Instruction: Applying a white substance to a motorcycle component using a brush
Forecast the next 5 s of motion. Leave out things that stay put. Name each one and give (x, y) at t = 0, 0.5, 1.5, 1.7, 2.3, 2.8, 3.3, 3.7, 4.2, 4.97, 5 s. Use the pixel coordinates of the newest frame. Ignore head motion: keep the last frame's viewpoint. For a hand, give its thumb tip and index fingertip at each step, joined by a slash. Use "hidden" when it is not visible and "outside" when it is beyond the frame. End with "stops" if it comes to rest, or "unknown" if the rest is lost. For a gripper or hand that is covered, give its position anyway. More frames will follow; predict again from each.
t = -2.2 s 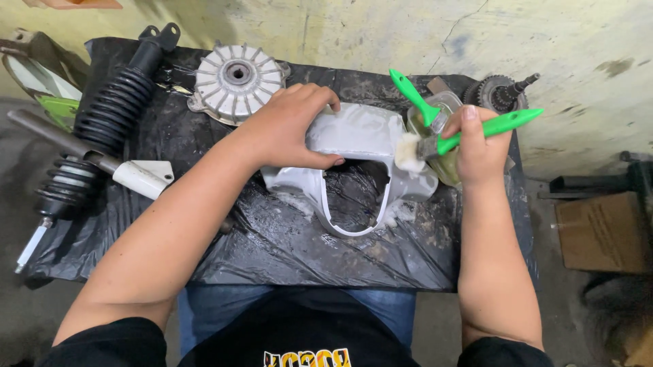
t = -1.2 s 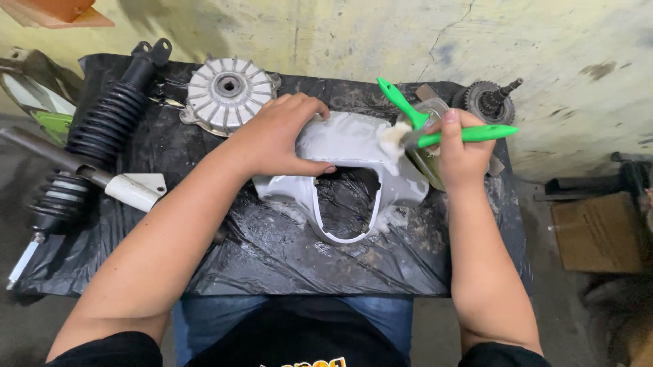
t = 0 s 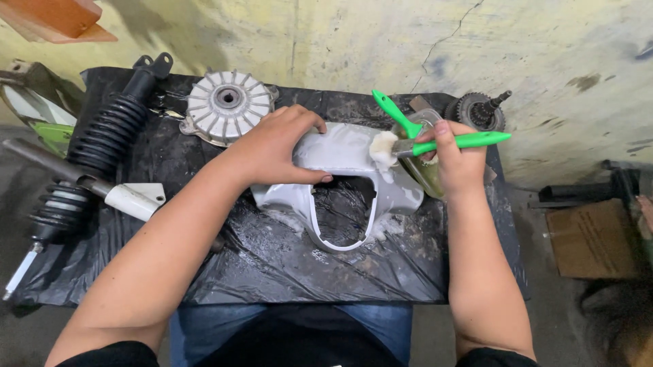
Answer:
green-handled paintbrush with white-coated bristles: (433, 145) (443, 145) (439, 156) (425, 143) (435, 167) (439, 161) (440, 144) (438, 146) (438, 158) (410, 180) (408, 181)
right hand: (439, 121)/(419, 140) (454, 115)/(433, 142) (435, 126)/(426, 154) (424, 127)/(418, 137) (433, 140)/(419, 166) (434, 131)/(424, 158) (455, 117)/(430, 133) (440, 124)/(423, 143) (439, 130)/(426, 158) (396, 160)/(394, 185) (394, 161)/(391, 185)

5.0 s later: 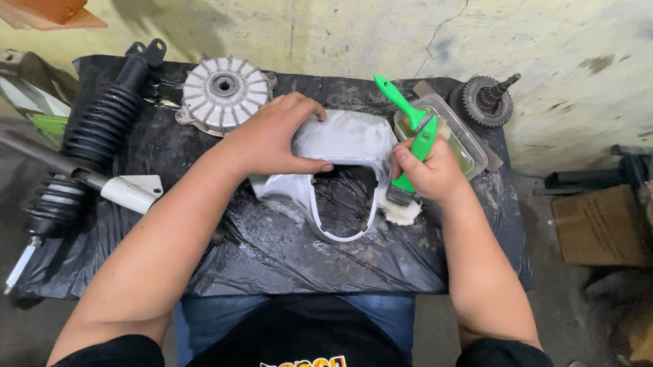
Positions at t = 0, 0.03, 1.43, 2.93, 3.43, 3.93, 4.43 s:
green-handled paintbrush with white-coated bristles: (412, 169) (410, 170) (421, 158) (441, 144) (455, 137) (446, 137) (437, 133)
right hand: (398, 148)/(396, 174) (395, 149)/(393, 175) (427, 125)/(408, 154) (443, 112)/(430, 144) (447, 116)/(457, 141) (431, 129)/(434, 136) (421, 127)/(426, 137)

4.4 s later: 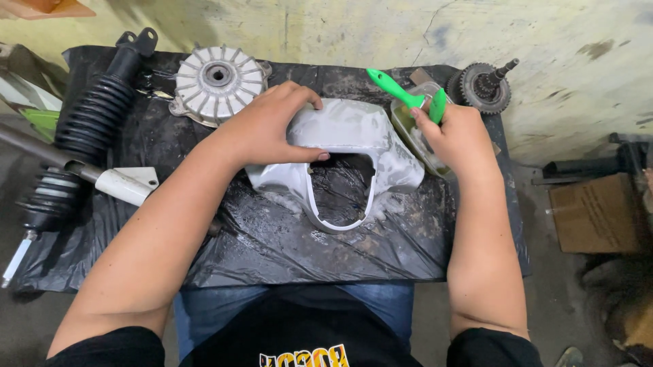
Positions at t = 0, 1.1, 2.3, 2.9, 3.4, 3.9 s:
green-handled paintbrush with white-coated bristles: (435, 120) (494, 103) (508, 80) (474, 108) (459, 116) (457, 115)
right hand: (418, 115)/(424, 125) (519, 77)/(509, 94) (543, 76)/(519, 70) (481, 82)/(484, 88) (455, 103)/(472, 113) (455, 99)/(470, 109)

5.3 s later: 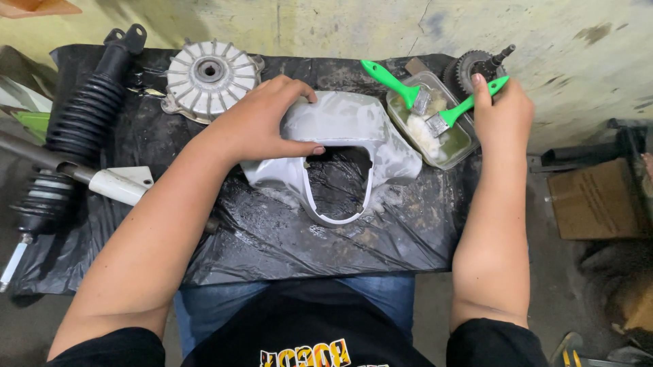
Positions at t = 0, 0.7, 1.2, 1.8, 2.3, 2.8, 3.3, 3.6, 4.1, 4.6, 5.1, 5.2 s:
green-handled paintbrush with white-coated bristles: (454, 113) (455, 113) (463, 100) (483, 83) (495, 74) (505, 62) (523, 63) (480, 74) (465, 85) stops
right hand: (478, 78)/(494, 97) (479, 75)/(487, 89) (515, 65)/(492, 79) (533, 71)/(511, 79) (541, 71)/(519, 79) (543, 69)/(519, 78) (552, 69)/(528, 80) (540, 67)/(516, 77) (520, 67)/(499, 76) stops

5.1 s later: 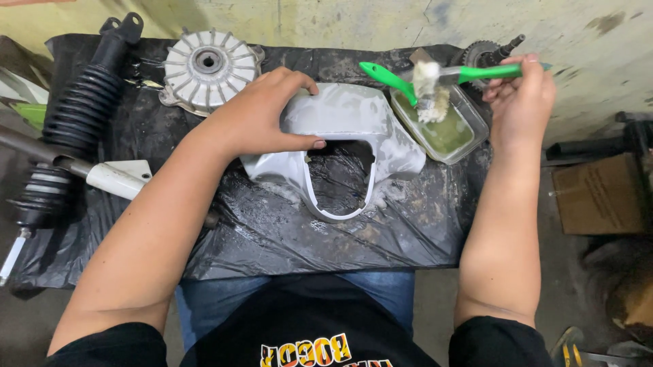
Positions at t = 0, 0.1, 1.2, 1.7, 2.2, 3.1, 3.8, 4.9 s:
right hand: (531, 59)/(508, 66) (528, 57)/(505, 64) (527, 58)/(505, 65) (529, 58)/(502, 64) (528, 58)/(504, 65) (521, 58)/(499, 63) (497, 75)/(489, 75) (492, 70)/(477, 76)

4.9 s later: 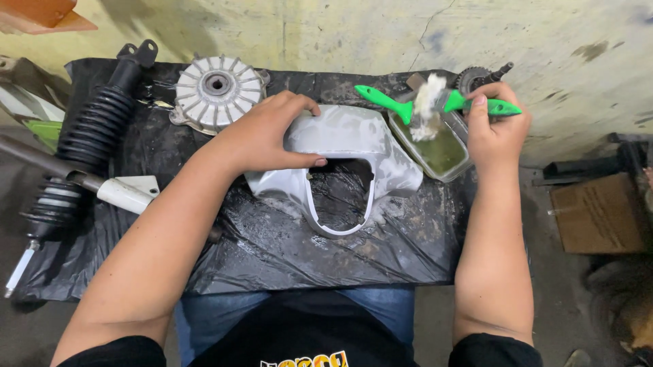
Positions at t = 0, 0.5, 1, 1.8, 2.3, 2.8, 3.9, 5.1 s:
green-handled paintbrush with white-coated bristles: (460, 102) (458, 101) (464, 92) (467, 90) (467, 94) (464, 120) (438, 123) (448, 144)
right hand: (484, 95)/(470, 100) (481, 93)/(466, 99) (487, 89)/(473, 92) (494, 88)/(477, 91) (497, 86)/(483, 96) (501, 89)/(476, 112) (473, 96)/(456, 113) (478, 98)/(455, 130)

